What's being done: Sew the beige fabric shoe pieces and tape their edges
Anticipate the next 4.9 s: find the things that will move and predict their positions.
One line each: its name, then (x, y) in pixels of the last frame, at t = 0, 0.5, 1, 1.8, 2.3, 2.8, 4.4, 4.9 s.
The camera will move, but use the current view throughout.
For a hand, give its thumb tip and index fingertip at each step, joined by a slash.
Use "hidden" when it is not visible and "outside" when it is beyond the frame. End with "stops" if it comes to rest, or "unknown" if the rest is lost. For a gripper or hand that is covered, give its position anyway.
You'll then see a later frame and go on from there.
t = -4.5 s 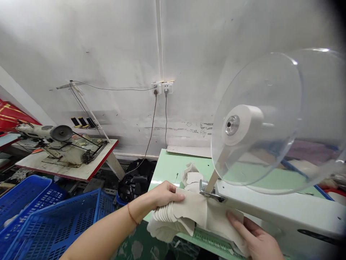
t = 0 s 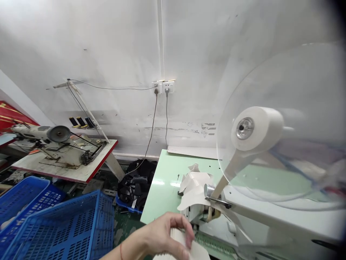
stack of beige fabric shoe pieces: (183, 250) outside (195, 222) (190, 257) outside (192, 220) outside (188, 258)
left hand: outside/(190, 242) outside/(196, 221) (194, 208)/(189, 210) (190, 244)/(189, 233) outside/(194, 207) (192, 203)/(183, 209) outside/(195, 216) outside/(192, 209)

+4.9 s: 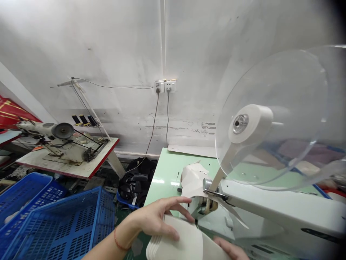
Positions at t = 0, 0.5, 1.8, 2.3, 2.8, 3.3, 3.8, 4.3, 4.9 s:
stack of beige fabric shoe pieces: (187, 243) (192, 209) (183, 250) (190, 242) (193, 212) (176, 211) (184, 243) (200, 211) (180, 209)
left hand: (183, 248)/(191, 201) (193, 195)/(185, 199) (185, 251)/(181, 226) (179, 230)/(185, 199) (191, 196)/(182, 199) (188, 188)/(185, 196) (183, 242)/(187, 203) (189, 195)/(178, 196) (187, 187)/(181, 195)

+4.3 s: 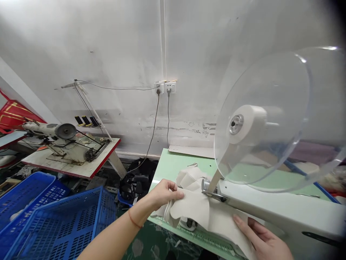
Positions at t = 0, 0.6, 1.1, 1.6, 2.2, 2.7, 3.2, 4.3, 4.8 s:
stack of beige fabric shoe pieces: (200, 212) (180, 210) (183, 243) (198, 213) (181, 210) (184, 244) (204, 213) (194, 199) hidden
left hand: (187, 196)/(177, 196) (186, 187)/(180, 195) (183, 249)/(188, 207) (191, 196)/(187, 200) (190, 188)/(188, 195) (186, 257)/(186, 216) (192, 192)/(190, 198) unknown
right hand: (233, 213)/(231, 212) (225, 203)/(227, 205) unknown

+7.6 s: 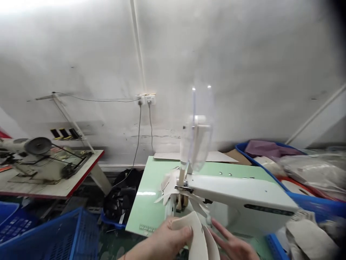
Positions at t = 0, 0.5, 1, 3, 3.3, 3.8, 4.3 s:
beige fabric shoe piece: (197, 235) (184, 224) (181, 202) (181, 190) (177, 189) (178, 202) hidden
chain of taped beige shoe pieces: (170, 183) (170, 183) (170, 183) (170, 183) (170, 183) (176, 178) (170, 182)
left hand: (192, 231)/(204, 238) (166, 219)/(166, 209) (169, 190)/(165, 193) unknown

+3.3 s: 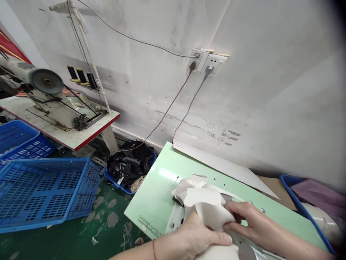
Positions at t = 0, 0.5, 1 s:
beige fabric shoe piece: (215, 225) (212, 247) hidden
left hand: (237, 242)/(221, 210) (202, 192)/(195, 188) (187, 177)/(185, 175)
right hand: (227, 221)/(232, 228) (208, 187)/(212, 190) (203, 191)/(196, 189)

